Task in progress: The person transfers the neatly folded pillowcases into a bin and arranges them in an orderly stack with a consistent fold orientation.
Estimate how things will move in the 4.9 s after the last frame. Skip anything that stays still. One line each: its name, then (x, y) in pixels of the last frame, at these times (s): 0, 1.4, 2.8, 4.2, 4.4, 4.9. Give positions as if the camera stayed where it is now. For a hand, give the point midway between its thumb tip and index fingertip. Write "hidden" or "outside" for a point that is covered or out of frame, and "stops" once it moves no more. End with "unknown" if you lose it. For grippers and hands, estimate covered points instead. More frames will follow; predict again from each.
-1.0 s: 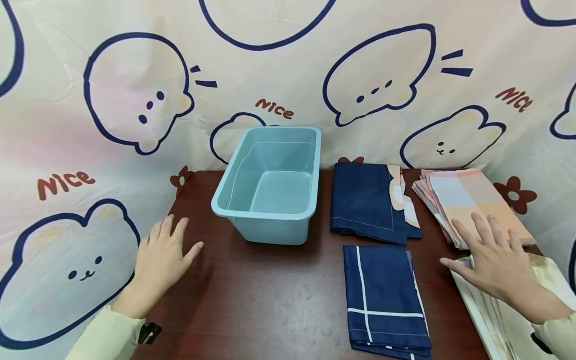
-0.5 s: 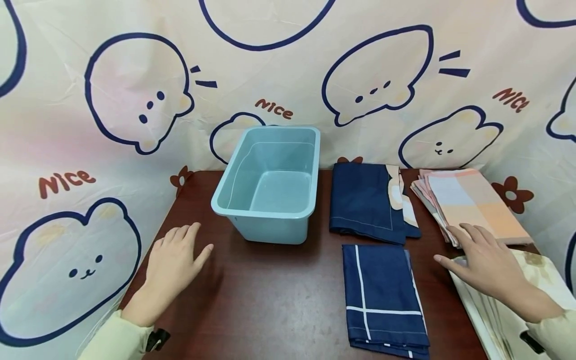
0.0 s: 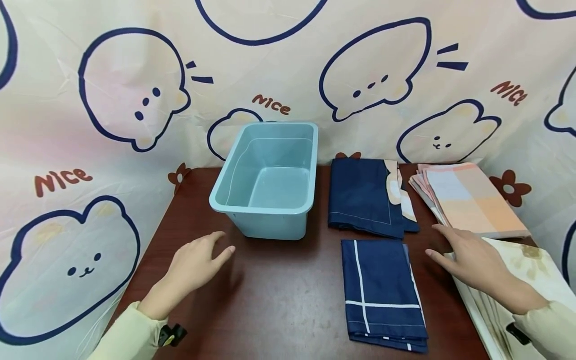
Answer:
left hand: (223, 242) (282, 258) (335, 270) (342, 266) (345, 268) (347, 268)
right hand: (424, 240) (412, 250) (408, 260) (400, 269) stops

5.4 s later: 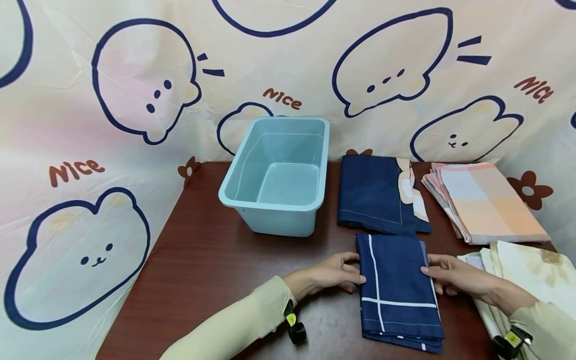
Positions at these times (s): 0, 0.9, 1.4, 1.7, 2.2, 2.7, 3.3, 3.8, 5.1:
navy pillowcase with white stripes: (398, 289) (397, 287) (396, 284) (397, 283) (396, 280) (397, 274) (400, 263) (399, 253) (397, 229)
left hand: (357, 267) (361, 260) (360, 257) (360, 257) (359, 254) (360, 248) (358, 237) (356, 230) (351, 204)
right hand: (411, 265) (411, 269) (413, 262) (416, 257) (413, 255) (418, 248) (420, 236) (417, 228) (415, 203)

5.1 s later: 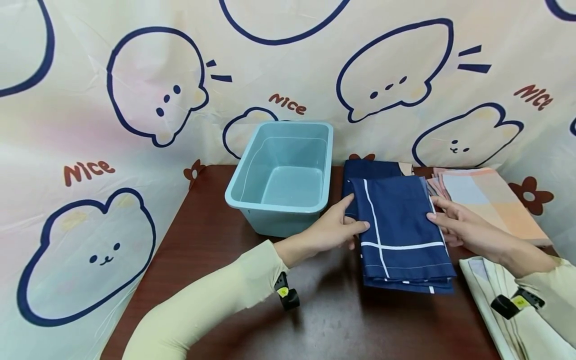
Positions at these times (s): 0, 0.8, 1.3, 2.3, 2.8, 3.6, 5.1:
navy pillowcase with white stripes: (400, 231) (386, 214) (376, 209) (350, 195) (338, 188) (318, 174) (287, 161)
left hand: (355, 206) (342, 186) (332, 181) (313, 168) (302, 161) (285, 150) (260, 140)
right hand: (417, 205) (404, 192) (393, 183) (371, 172) (359, 166) (342, 156) (307, 147)

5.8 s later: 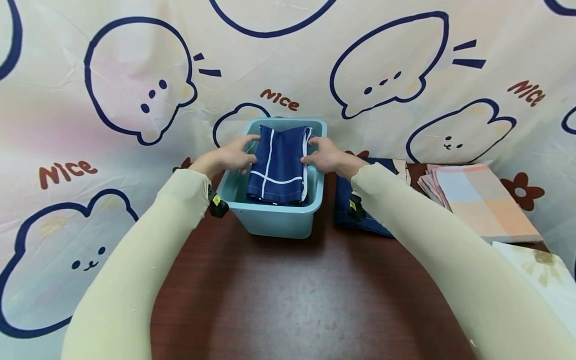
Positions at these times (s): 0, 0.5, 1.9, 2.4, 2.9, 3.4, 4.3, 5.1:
navy pillowcase with white stripes: (280, 165) (280, 166) (291, 187) stops
left hand: (254, 147) (253, 150) (256, 154) (258, 152) (263, 147) (274, 148) (293, 158) (309, 171)
right hand: (298, 150) (298, 153) (296, 152) (297, 151) (303, 149) (317, 149) (329, 163) (349, 181)

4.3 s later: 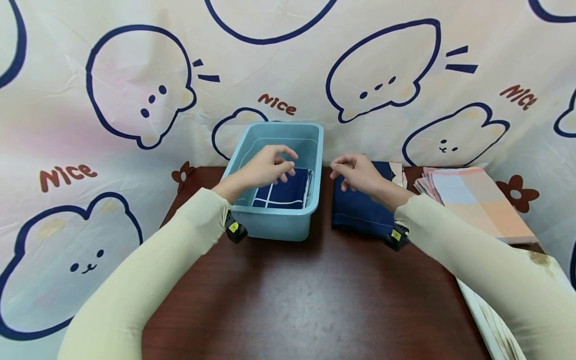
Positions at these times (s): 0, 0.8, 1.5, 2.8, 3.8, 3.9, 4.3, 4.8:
navy pillowcase with peach print: (369, 205) (369, 205) (369, 205) (369, 205) (380, 198) (382, 198) (382, 198) (387, 210)
left hand: (290, 161) (306, 173) (331, 181) (369, 204) (350, 208) (351, 207) (351, 205) (344, 202)
right hand: (326, 166) (346, 184) (365, 191) (391, 195) (401, 207) (400, 209) (401, 217) (408, 223)

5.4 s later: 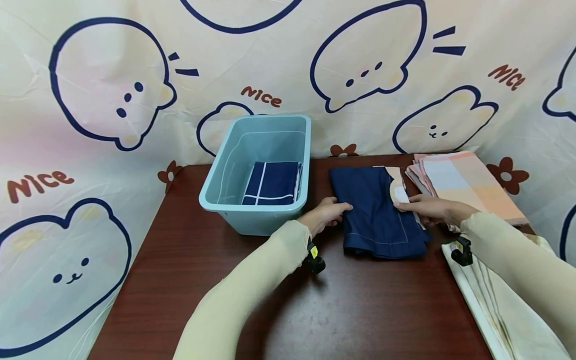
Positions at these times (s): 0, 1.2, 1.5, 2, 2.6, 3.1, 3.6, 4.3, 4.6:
navy pillowcase with peach print: (378, 211) (379, 217) (381, 217) (384, 217) (389, 216) (390, 216) (393, 213) (393, 207) (385, 201)
left hand: (339, 203) (340, 202) (342, 201) (349, 202) (350, 201) (351, 200) (353, 195) (351, 186) (344, 180)
right hand: (394, 209) (400, 207) (399, 206) (408, 205) (414, 204) (411, 203) (412, 199) (414, 192) (410, 185)

